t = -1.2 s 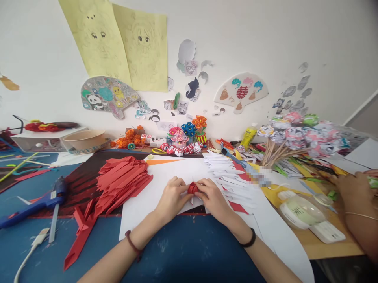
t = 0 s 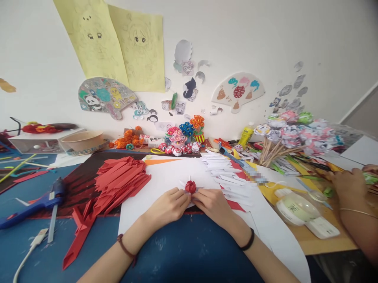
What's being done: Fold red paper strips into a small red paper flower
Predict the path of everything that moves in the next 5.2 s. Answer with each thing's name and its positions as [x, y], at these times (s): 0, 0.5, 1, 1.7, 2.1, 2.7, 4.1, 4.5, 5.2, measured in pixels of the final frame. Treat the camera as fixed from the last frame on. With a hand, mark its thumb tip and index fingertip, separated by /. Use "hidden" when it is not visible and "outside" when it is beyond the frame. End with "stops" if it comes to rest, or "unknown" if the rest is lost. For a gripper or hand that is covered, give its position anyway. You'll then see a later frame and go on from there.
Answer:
small red and white paper flower: [190, 188] [186, 187] [186, 187] [183, 183] [186, 186] [186, 187] [184, 186] [186, 189] [189, 191]
right hand: [194, 198]/[194, 202] [194, 197]/[192, 200] [194, 196]/[191, 196] [193, 194]/[193, 198] [193, 197]/[194, 202] [193, 198]/[197, 206] [192, 196]/[188, 193] [197, 196]/[192, 201] [200, 192]/[194, 198]

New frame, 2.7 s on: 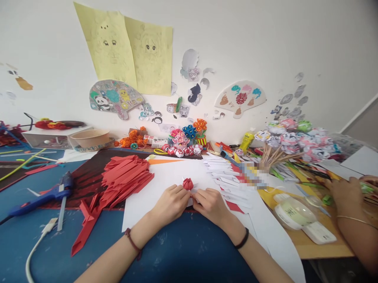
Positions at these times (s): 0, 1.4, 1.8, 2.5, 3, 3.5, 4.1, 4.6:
small red and white paper flower: [188, 186] [186, 184] [189, 187] [191, 190] [195, 197] [188, 187] [187, 191] [188, 192]
left hand: [190, 199]/[186, 203] [188, 195]/[188, 197] [189, 198]/[189, 201] [191, 195]/[189, 196] [191, 197]/[192, 200] [187, 189]/[188, 193] [189, 187]/[188, 191] [187, 184]/[185, 189]
right hand: [195, 196]/[198, 205] [193, 194]/[190, 191] [198, 194]/[194, 200] [202, 192]/[196, 196] [202, 192]/[197, 196] [193, 196]/[195, 195] [195, 198]/[197, 207] [195, 197]/[198, 208]

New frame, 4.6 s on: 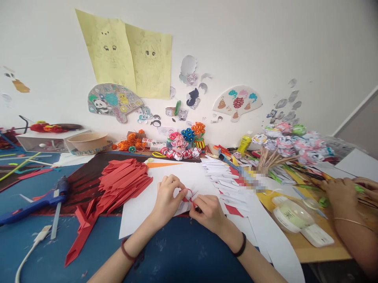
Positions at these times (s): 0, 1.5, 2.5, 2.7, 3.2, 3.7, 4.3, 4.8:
small red and white paper flower: [187, 195] [188, 193] [191, 188] [191, 188] [194, 188] [196, 188] [193, 188] [188, 190]
left hand: [186, 188]/[185, 193] [183, 189]/[185, 187] [189, 198]/[193, 196] [188, 197]/[193, 196] [190, 198]/[195, 195] [191, 196]/[194, 193] [189, 196]/[193, 194] [187, 204]/[188, 207]
right hand: [195, 201]/[197, 212] [195, 204]/[201, 212] [194, 198]/[194, 195] [196, 197]/[193, 195] [199, 195]/[196, 198] [200, 196]/[195, 195] [198, 195]/[194, 194] [198, 201]/[192, 202]

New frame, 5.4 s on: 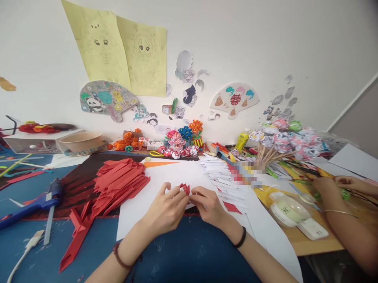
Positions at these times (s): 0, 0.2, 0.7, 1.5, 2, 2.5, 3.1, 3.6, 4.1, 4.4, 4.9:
small red and white paper flower: [185, 190] [186, 190] [186, 194] [185, 189] [182, 193] [180, 184] [185, 191] [190, 192] stops
left hand: [185, 203]/[186, 204] [187, 203]/[187, 204] [178, 202]/[183, 208] [183, 191]/[184, 195] [183, 189]/[182, 193] [179, 184]/[179, 187] [183, 188]/[182, 192] [192, 203]/[192, 195] [186, 198]/[189, 196] stops
right hand: [194, 198]/[188, 201] [195, 199]/[190, 203] [192, 200]/[188, 209] [190, 197]/[193, 196] [189, 201]/[187, 205] [190, 203]/[190, 207] [191, 201]/[190, 207] [195, 195]/[197, 202] [193, 200]/[192, 202] [195, 197]/[189, 197] [194, 200]/[190, 198]

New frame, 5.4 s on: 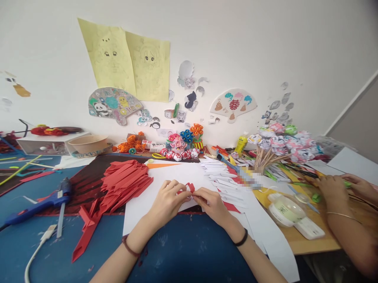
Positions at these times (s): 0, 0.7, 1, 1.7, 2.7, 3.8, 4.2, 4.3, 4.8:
left hand: [187, 196]/[192, 194] [187, 195]/[192, 194] [187, 196]/[192, 194] [190, 197]/[193, 195] [188, 199]/[187, 203] [184, 192]/[186, 193] [186, 191]/[188, 193] stops
right hand: [195, 198]/[191, 197] [195, 198]/[191, 197] [196, 198]/[192, 197] [197, 197]/[197, 204] [198, 197]/[192, 202] [194, 193]/[191, 193] [195, 194]/[191, 194] stops

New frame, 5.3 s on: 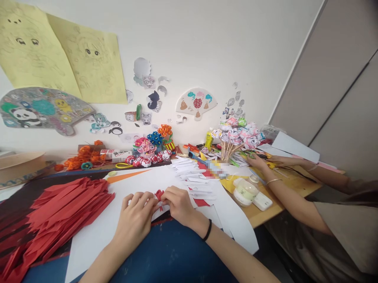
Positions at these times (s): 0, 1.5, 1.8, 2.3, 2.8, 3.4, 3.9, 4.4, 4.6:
small red and white paper flower: [159, 197] [151, 203] [151, 203] [153, 201] [156, 198] [153, 200] stops
left hand: [152, 204]/[157, 204] [151, 198]/[151, 201] [152, 198]/[151, 201] [155, 200]/[153, 198] [154, 201]/[152, 202] [154, 201]/[152, 195] stops
right hand: [166, 199]/[162, 205] [157, 209]/[158, 212] [157, 210]/[159, 214] [160, 205]/[164, 209] [159, 206]/[164, 211] [157, 210]/[160, 213] stops

